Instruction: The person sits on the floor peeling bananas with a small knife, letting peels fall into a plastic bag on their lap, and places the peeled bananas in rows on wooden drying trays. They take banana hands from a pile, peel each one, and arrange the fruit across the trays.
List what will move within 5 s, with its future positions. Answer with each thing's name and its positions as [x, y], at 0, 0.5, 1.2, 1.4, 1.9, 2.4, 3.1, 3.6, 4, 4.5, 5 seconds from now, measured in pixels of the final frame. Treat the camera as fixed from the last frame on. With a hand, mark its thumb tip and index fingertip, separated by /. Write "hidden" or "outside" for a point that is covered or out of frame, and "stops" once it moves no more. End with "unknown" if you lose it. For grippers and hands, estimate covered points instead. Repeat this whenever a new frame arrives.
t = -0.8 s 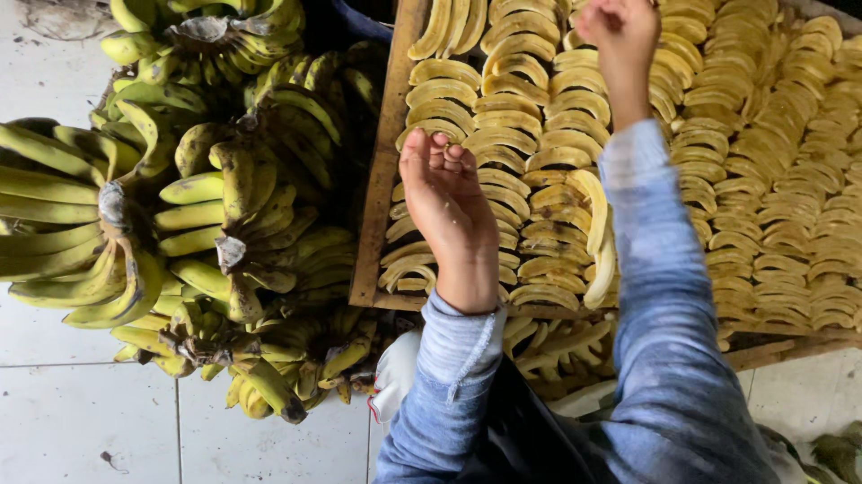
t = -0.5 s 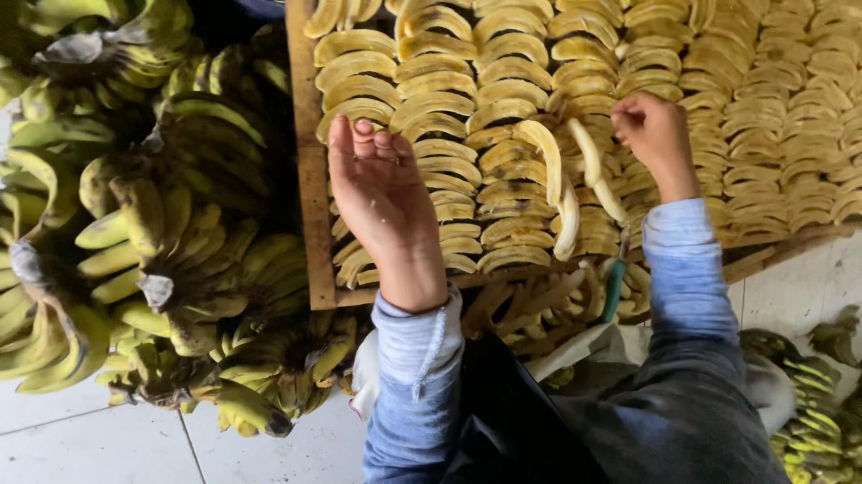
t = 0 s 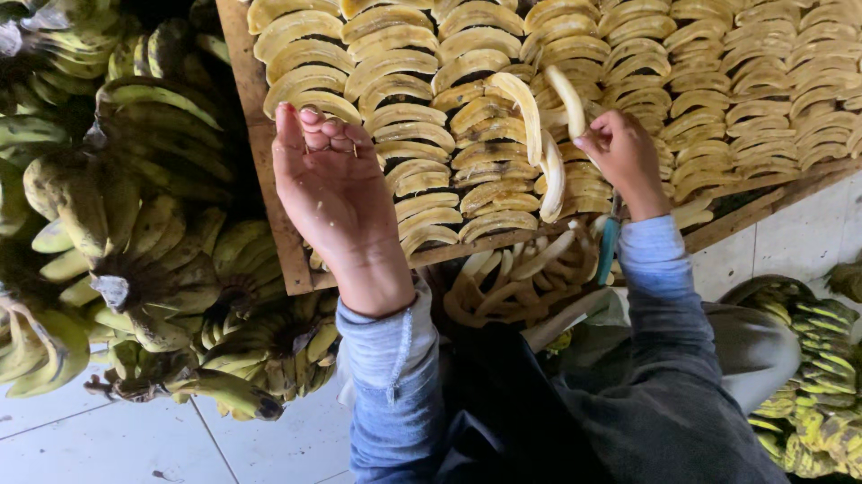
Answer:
whole peeled banana: [554, 180] [552, 170] [518, 272] stops
whole peeled banana: [600, 154] [600, 154] [602, 156] [593, 140] [543, 252] [531, 261] stops
long curved banana slice: [525, 108] [525, 108] [525, 108] [525, 108] [525, 108] [525, 108] [525, 108] [524, 110] [522, 112] [521, 115] [536, 229]
yellow banana slice: hidden hidden hidden hidden hidden [601, 139] outside hidden hidden hidden hidden
left hand: [274, 122]/[289, 116] [296, 146]/[311, 141] [369, 210]/[383, 195] [332, 201]/[348, 199] [398, 180]/[410, 175] [392, 177]/[406, 179] [360, 137]/[370, 138] [295, 114]/[306, 112] [283, 120]/[298, 121] [353, 122]/[365, 120] [388, 135]/[402, 134]
right hand: [578, 137]/[597, 128] [548, 182]/[568, 160] [588, 183]/[611, 168] [588, 150]/[606, 121] [568, 230]/[570, 204] [587, 147]/[597, 128] outside unknown

